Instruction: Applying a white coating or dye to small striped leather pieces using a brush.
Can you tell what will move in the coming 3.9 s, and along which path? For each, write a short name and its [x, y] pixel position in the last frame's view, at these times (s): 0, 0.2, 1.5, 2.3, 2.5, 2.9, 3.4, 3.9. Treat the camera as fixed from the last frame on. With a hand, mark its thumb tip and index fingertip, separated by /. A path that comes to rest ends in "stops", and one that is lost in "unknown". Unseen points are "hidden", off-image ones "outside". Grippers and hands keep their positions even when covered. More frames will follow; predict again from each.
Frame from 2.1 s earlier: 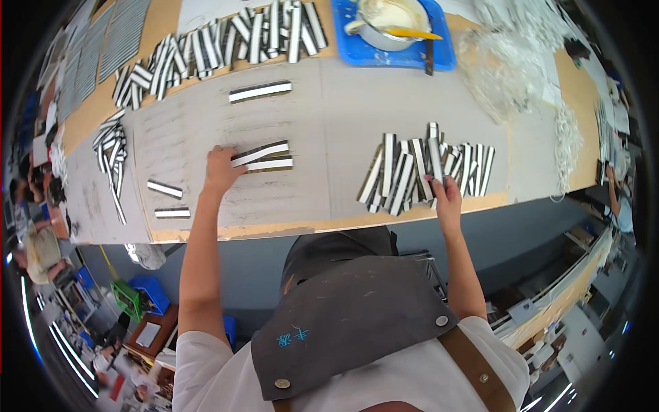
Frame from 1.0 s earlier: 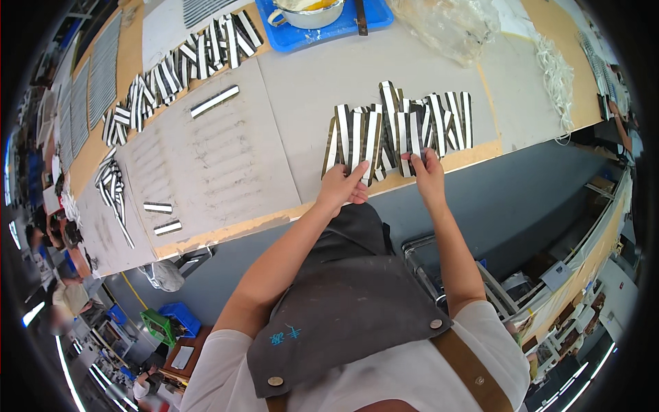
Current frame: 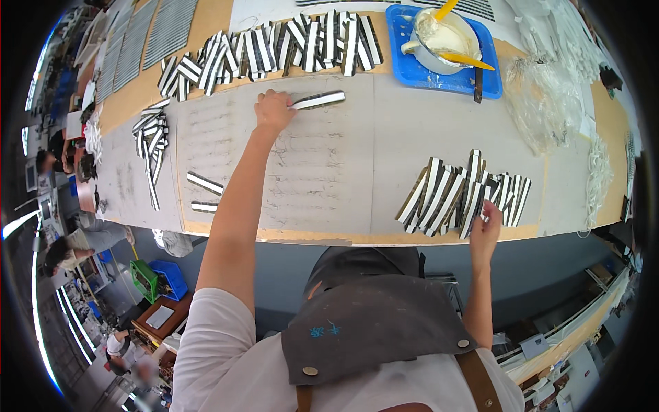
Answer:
striped leather strip: [315, 101] [329, 116] hidden hidden hidden hidden hidden hidden
short striped leather strip: [205, 207] [205, 207] [215, 209] [324, 163] [482, 192] hidden hidden hidden
short striped leather strip: [205, 183] [205, 183] [205, 183] [219, 183] [217, 182] [225, 180] [478, 207] hidden
left hand: [293, 112]/[287, 102] [323, 141]/[316, 139] [207, 205]/[205, 206] [202, 184]/[197, 168] [196, 180]/[191, 173] [204, 175]/[204, 169] [417, 163]/[412, 160] [242, 179]/[241, 177]
right hand: [478, 217]/[484, 201] [399, 184]/[398, 172] [461, 152]/[456, 135] [347, 175]/[348, 167] [482, 204]/[488, 194] [504, 202]/[511, 195] [479, 215]/[480, 211] [463, 155]/[467, 144]

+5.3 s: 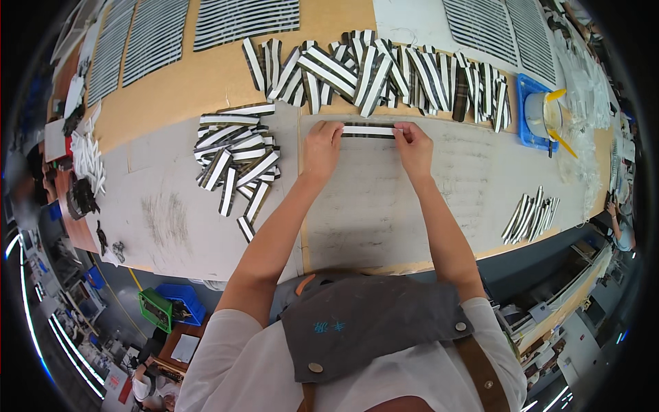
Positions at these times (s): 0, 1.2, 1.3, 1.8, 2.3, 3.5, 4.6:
striped leather strip: [364, 75] [364, 75] [364, 76] [364, 60] [365, 74] hidden hidden
striped leather strip: [376, 85] [374, 83] [377, 85] [474, 76] [461, 78] hidden hidden
striped leather strip: hidden hidden hidden hidden hidden [316, 192] [362, 142]
left hand: [339, 129]/[339, 126] [357, 102]/[354, 92] [354, 96]/[353, 86] [361, 60]/[365, 54] [349, 105]/[346, 101] [302, 195]/[301, 189] [303, 226]/[298, 221]
right hand: [395, 131]/[397, 130] [377, 89]/[373, 93] [375, 98]/[376, 99] [474, 84]/[474, 81] [450, 101]/[448, 90] [334, 186]/[333, 184] [327, 213]/[328, 207]

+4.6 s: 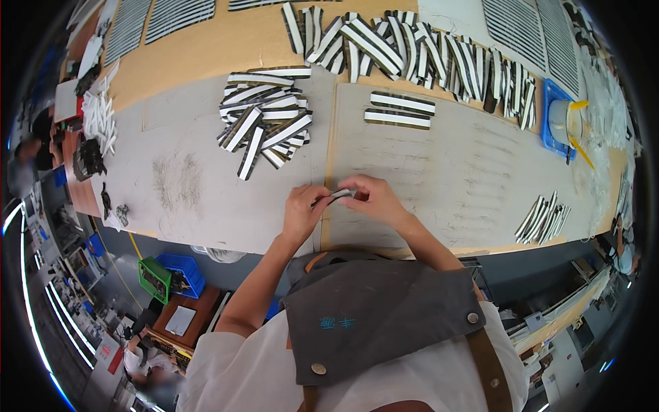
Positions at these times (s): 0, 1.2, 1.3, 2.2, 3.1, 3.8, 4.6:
striped leather strip: [334, 197] [396, 134] stops
striped leather strip: hidden [332, 182] [336, 183] [393, 150] hidden [392, 149] [392, 149]
left hand: [324, 198]/[320, 193] [308, 185]/[306, 178] [321, 189]/[320, 182] [334, 158]/[345, 139] [371, 162]/[386, 150] [292, 198]/[295, 185] [280, 208]/[276, 193]
right hand: [351, 187]/[352, 181] [340, 177]/[340, 174] [337, 182]/[337, 180] [419, 148]/[427, 135] [391, 142]/[389, 134] [310, 226]/[304, 216] [317, 201]/[315, 186]

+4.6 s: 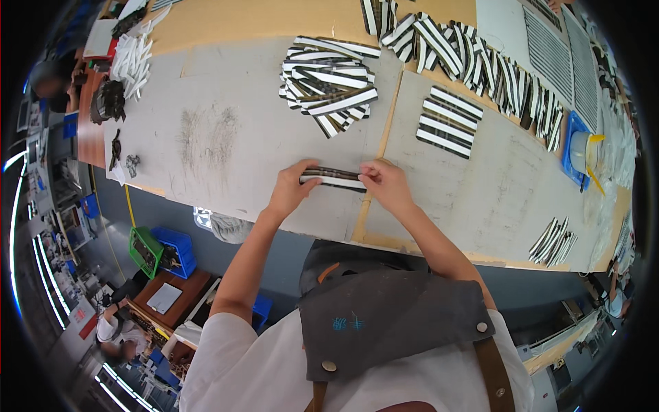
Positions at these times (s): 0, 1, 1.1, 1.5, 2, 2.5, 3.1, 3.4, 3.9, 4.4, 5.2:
striped leather strip: [334, 175] [429, 166] [439, 159] stops
striped leather strip: hidden [327, 187] [327, 187] [342, 195] [342, 195] [343, 199] [426, 171] [428, 171] stops
striped leather strip: hidden [331, 178] [331, 178] [331, 178] [331, 178] [331, 178] [331, 178] [327, 186] [325, 178] [403, 192] [443, 189]
left hand: [319, 184]/[317, 168] [404, 161]/[406, 155] [416, 153]/[417, 148] [329, 191]/[333, 176] [322, 197]/[325, 192] [329, 203]/[332, 194] [395, 162]/[395, 152] [305, 190]/[308, 178] [303, 183]/[302, 177] [367, 184]/[369, 177] [403, 191]/[412, 171]
right hand: [360, 184]/[360, 168] [445, 169]/[445, 167] [454, 163]/[455, 164] [457, 166]/[463, 161] [355, 204]/[357, 189] [347, 209]/[350, 202] [443, 176]/[450, 175] [446, 179]/[457, 175] [382, 192]/[387, 182] [408, 189]/[404, 192] [440, 188]/[450, 195]

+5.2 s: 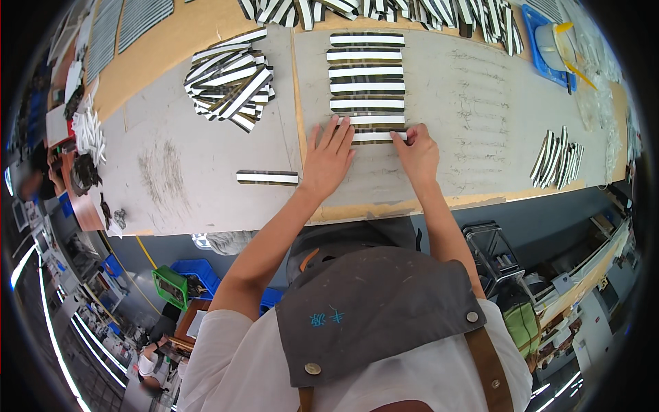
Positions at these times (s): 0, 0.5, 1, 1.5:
striped leather strip: [371, 121] [302, 132] [363, 128] [372, 122]
striped leather strip: [375, 136] [356, 143] [369, 136] [369, 136]
left hand: [350, 152]/[350, 128] [281, 154]/[279, 136] [336, 133]/[336, 129] [352, 155]/[357, 132]
right hand: [393, 134]/[408, 138] [377, 136]/[380, 127] [382, 129]/[383, 126] [408, 128]/[411, 126]

